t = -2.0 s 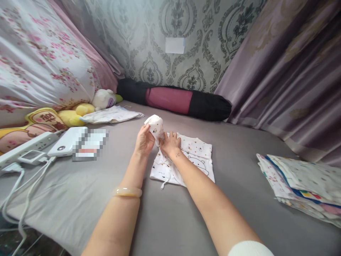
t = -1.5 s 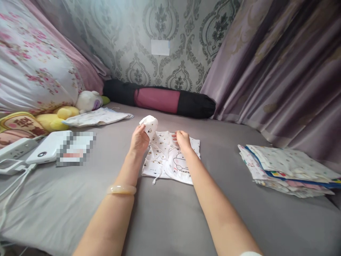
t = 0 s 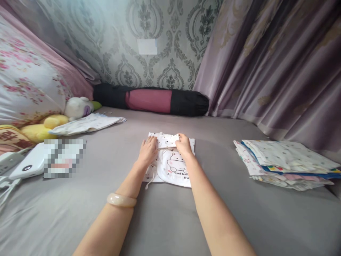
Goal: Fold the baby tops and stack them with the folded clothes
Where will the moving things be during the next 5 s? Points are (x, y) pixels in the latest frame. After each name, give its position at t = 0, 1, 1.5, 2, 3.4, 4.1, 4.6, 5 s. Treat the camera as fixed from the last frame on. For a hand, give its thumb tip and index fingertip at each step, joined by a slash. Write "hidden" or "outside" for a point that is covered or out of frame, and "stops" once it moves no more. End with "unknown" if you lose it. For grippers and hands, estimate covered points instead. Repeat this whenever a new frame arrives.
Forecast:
left hand: (153, 147)/(158, 139) (163, 143)/(166, 136) (163, 142)/(164, 138) (164, 142)/(161, 138) unknown
right hand: (177, 143)/(176, 134) (169, 144)/(167, 136) (166, 145)/(167, 138) (169, 144)/(173, 138) (175, 142)/(178, 137) (194, 155)/(194, 157) (193, 154)/(194, 151) (195, 155)/(194, 152)

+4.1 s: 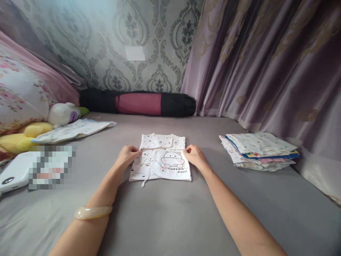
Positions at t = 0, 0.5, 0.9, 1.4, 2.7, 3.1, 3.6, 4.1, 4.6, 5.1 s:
left hand: (142, 152)/(139, 154) (142, 150)/(139, 150) (140, 150)/(138, 150) (140, 151)/(138, 149) (143, 174)/(142, 170) (166, 156)/(164, 146) (165, 153)/(163, 146) (153, 180)/(145, 181) (152, 161)/(150, 163) (138, 168)/(136, 162)
right hand: (185, 151)/(185, 152) (184, 150)/(185, 148) (186, 151)/(186, 148) (186, 152)/(185, 149) (187, 174)/(189, 182) (169, 155)/(170, 145) (169, 156)/(170, 146) (163, 179)/(161, 176) (170, 187)/(163, 182) (198, 180)/(186, 174)

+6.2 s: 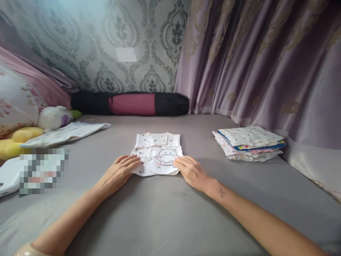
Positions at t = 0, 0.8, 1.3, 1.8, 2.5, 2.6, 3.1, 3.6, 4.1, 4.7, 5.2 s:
white patterned baby top: (158, 154) (158, 162) (158, 152) (158, 148) stops
left hand: (132, 170)/(142, 164) (128, 178)/(140, 172) (136, 154)/(140, 150) (139, 145)/(142, 143) (139, 140)/(138, 146) (138, 140)/(137, 146) (137, 142)/(136, 144) (146, 144)/(145, 141) (157, 148)/(157, 144) (154, 147)/(150, 142) (149, 147)/(146, 142)
right hand: (182, 167)/(173, 167) (193, 175)/(175, 175) (181, 152)/(170, 148) (177, 143)/(170, 139) (178, 139)/(178, 139) (179, 139)/(178, 140) (179, 140)/(176, 140) (168, 143)/(165, 140) (159, 150)/(158, 143) (162, 147)/(165, 140) (165, 146)/(171, 139)

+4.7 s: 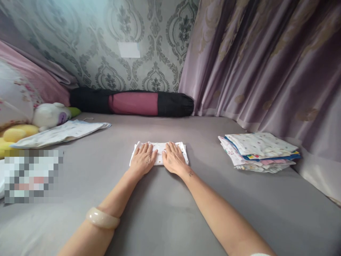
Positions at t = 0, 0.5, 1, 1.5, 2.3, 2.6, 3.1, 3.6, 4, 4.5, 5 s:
left hand: (156, 152)/(152, 146) (150, 152)/(147, 146) (150, 153)/(148, 146) (146, 152)/(143, 146) (155, 153)/(152, 145) (156, 154)/(153, 147) (158, 155)/(158, 147) (158, 153)/(158, 146) (157, 153)/(156, 147) (139, 149)/(141, 146) (134, 148)/(139, 145)

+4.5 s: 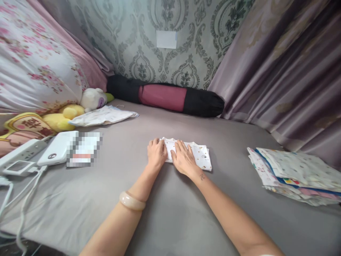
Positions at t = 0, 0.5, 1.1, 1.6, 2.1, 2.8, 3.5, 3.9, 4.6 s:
left hand: (164, 145)/(165, 142) (160, 143)/(163, 140) (154, 140)/(157, 137) (153, 138)/(156, 136) (157, 139)/(160, 137) (172, 149)/(174, 148) (180, 153)/(179, 146) (178, 150)/(178, 144) (174, 148)/(173, 143)
right hand: (173, 151)/(175, 143) (171, 151)/(173, 142) (165, 150)/(169, 141) (158, 148)/(162, 139) (160, 147)/(164, 139) (177, 153)/(177, 144) (184, 153)/(184, 145) (188, 152)/(192, 144) (193, 151)/(200, 145)

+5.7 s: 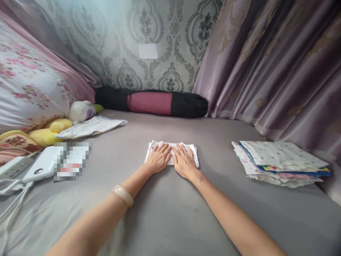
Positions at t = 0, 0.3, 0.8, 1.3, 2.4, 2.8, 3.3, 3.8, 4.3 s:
white patterned baby top: (172, 154) (172, 154) (172, 154) (172, 154) (175, 145) (174, 153) stops
left hand: (170, 155)/(171, 148) (169, 149)/(171, 147) (157, 147)/(158, 144) (156, 146)/(158, 142) (153, 142)/(159, 142) (148, 160)/(157, 159) (171, 150)/(173, 144) stops
right hand: (174, 157)/(172, 148) (178, 149)/(176, 145) (188, 148)/(188, 147) (189, 148)/(188, 146) (198, 147)/(192, 146) (201, 163)/(192, 163) (176, 151)/(174, 143) stops

